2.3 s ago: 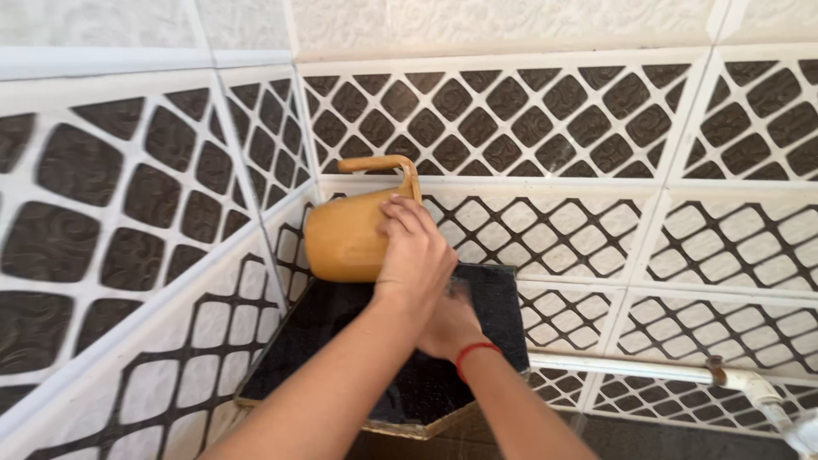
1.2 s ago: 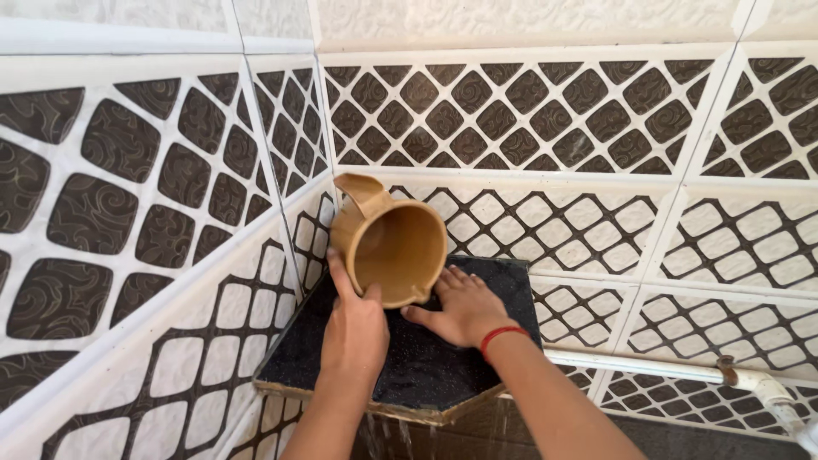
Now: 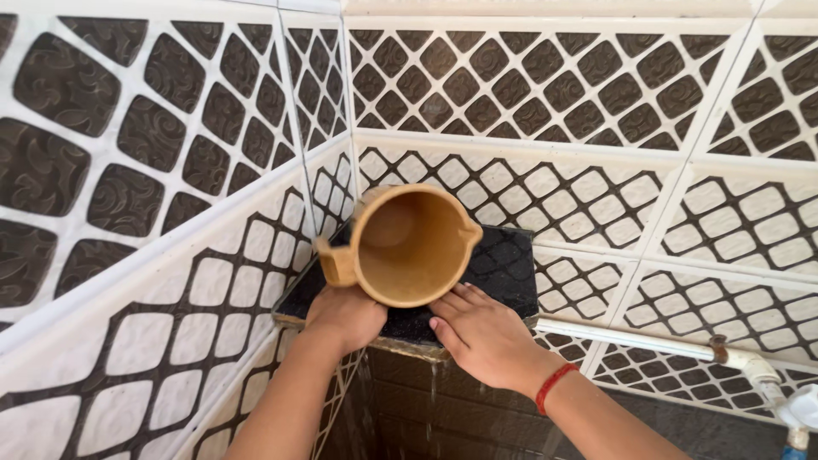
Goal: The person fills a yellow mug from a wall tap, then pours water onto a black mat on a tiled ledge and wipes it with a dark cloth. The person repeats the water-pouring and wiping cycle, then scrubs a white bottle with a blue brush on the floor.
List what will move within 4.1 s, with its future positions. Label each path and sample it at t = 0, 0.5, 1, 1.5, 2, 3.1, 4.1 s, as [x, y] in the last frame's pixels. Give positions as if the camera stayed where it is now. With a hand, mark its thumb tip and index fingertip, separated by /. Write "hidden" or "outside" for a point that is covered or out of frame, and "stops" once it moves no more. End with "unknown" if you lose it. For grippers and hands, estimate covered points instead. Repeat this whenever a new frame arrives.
yellow plastic mug: [405, 243] [407, 244] [429, 231] [431, 221] [615, 250] outside outside
left hand: [375, 298]/[372, 281] [384, 286]/[369, 262] [394, 294]/[393, 275] [404, 313]/[422, 288] [428, 374]/[440, 324] outside outside
right hand: [438, 322]/[434, 300] [428, 321]/[435, 316] [456, 274]/[460, 265] [459, 277]/[457, 277] [670, 328]/[667, 311] outside outside

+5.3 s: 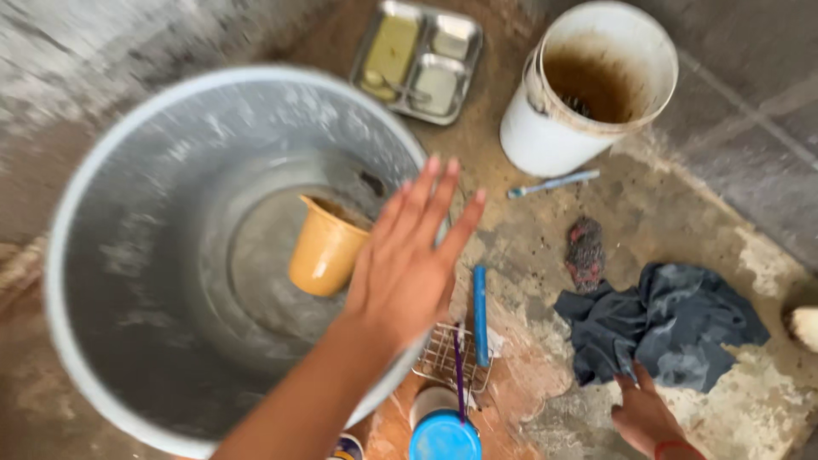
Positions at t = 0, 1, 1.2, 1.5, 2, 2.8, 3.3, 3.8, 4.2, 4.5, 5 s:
dark blue-grey cloth: [662, 326] [770, 313] outside hidden hidden hidden hidden hidden hidden hidden hidden
left hand: [437, 275]/[477, 195] [545, 248]/[567, 152] [769, 224]/outside unknown
right hand: [622, 409]/[620, 374] outside outside unknown

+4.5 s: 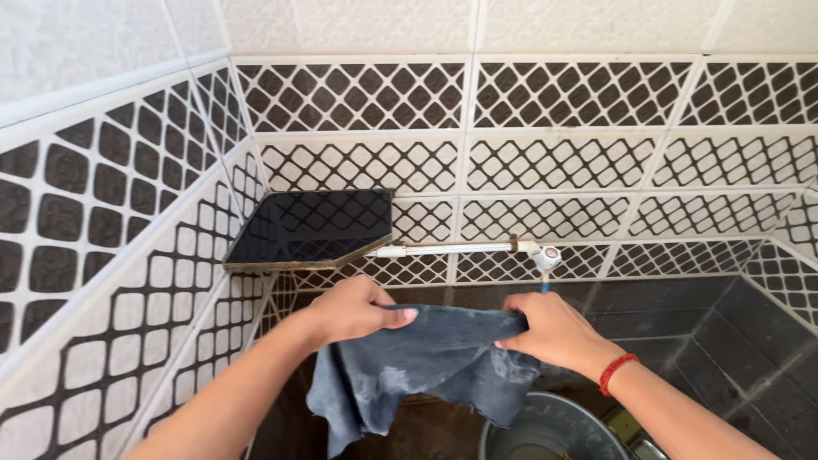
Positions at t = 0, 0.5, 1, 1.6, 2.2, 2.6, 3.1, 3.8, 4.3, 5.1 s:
dark blue-grey cloth: [419, 364] [397, 386] [387, 381] [463, 378] [497, 339] [499, 357] [459, 345] [337, 346] [370, 312] [297, 233]
left hand: [414, 321]/[393, 323] [382, 337]/[351, 335] [374, 319]/[383, 306] [480, 458]/[479, 448] [436, 326]/[417, 293] [416, 285]/[411, 294] [415, 256]/[422, 287] [322, 262]/[329, 286] [330, 315]/[355, 286] [273, 219]/[270, 216]
right hand: [501, 347]/[509, 319] [472, 333]/[461, 329] [471, 331]/[495, 310] [439, 324]/[430, 350] [501, 293]/[497, 307] [513, 326]/[510, 332] [543, 372]/[538, 366] [416, 358]/[399, 334] [396, 250]/[364, 253] [367, 162]/[364, 155]

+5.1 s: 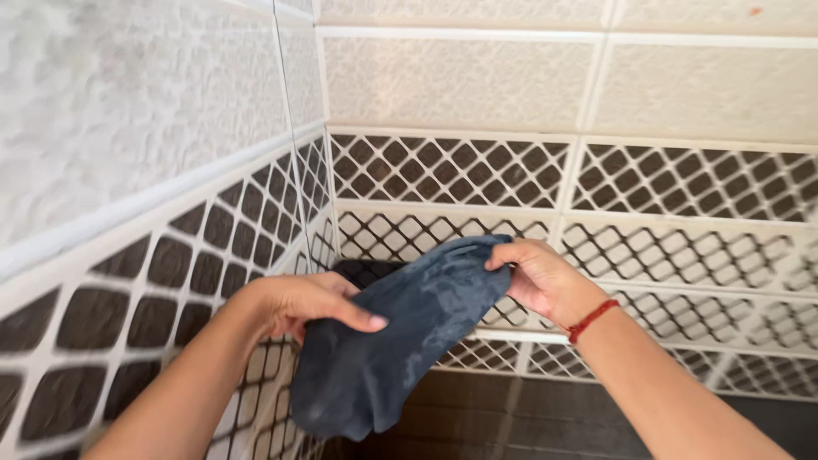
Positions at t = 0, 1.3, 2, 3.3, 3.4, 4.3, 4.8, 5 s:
dark blue-grey cloth: [399, 335] [406, 315] [385, 293] [428, 274] [421, 282] [423, 285] [404, 286] [397, 297]
left hand: [380, 322]/[365, 306] [412, 304]/[408, 289] [376, 276]/[376, 267] [417, 230]/[398, 249] [400, 235]/[390, 251] [357, 277]/[355, 274] [342, 278]/[344, 278] [335, 289]/[337, 290]
right hand: [485, 260]/[480, 251] [430, 309]/[416, 293] [389, 281]/[384, 267] [435, 247]/[435, 252] [429, 255]/[423, 253] [368, 281]/[360, 272] [367, 284]/[356, 276] [363, 296]/[348, 288]

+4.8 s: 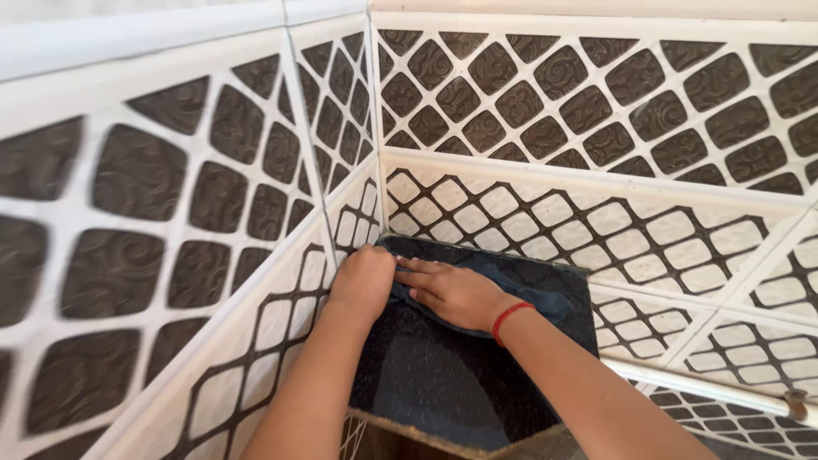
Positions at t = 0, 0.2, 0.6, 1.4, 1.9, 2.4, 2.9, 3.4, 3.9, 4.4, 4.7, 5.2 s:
dark blue-grey cloth: [470, 294] [459, 318] [454, 359] [441, 398] [433, 364] [449, 334] [443, 308] [432, 281] [436, 276] [479, 275] [502, 282] [517, 299]
left hand: [378, 267]/[381, 265] [364, 288]/[369, 288] [347, 329]/[357, 326] [330, 369]/[343, 364] [341, 258]/[337, 239] [356, 277]/[358, 269] [458, 312]/[430, 280] [429, 282]/[420, 250] [428, 272]/[417, 246] [487, 277]/[469, 248] [512, 287]/[494, 255] [528, 310]/[515, 274]
right hand: [413, 293]/[397, 274] [403, 322]/[382, 300] [386, 368]/[362, 342] [367, 422]/[342, 395] [458, 380]/[456, 314] [502, 294]/[497, 287] [469, 318]/[466, 282] [442, 285]/[443, 256] [442, 276]/[441, 254] [504, 282]/[498, 258] [528, 293]/[522, 267] [545, 315]/[539, 287]

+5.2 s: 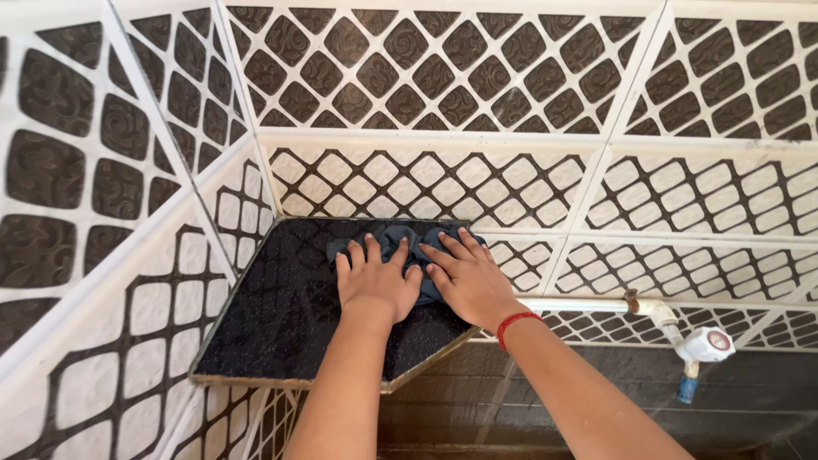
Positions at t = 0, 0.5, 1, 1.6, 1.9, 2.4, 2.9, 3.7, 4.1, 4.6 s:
dark blue-grey cloth: [406, 259] [395, 297] [361, 336] [276, 360] [272, 347] [292, 316] [313, 270] [331, 245] [397, 257] [418, 308]
left hand: [415, 267]/[403, 238] [404, 305]/[393, 269] [364, 355]/[352, 311] [281, 380]/[264, 333] [271, 362]/[257, 323] [286, 322]/[264, 292] [306, 271]/[285, 248] [323, 244]/[307, 221] [403, 254]/[376, 231] [425, 309]/[401, 282]
right hand: [430, 268]/[425, 246] [422, 305]/[415, 278] [381, 352]/[376, 317] [293, 377]/[289, 336] [283, 363]/[283, 324] [285, 329]/[285, 296] [306, 271]/[305, 250] [335, 247]/[329, 228] [413, 257]/[410, 236] [438, 311]/[429, 292]

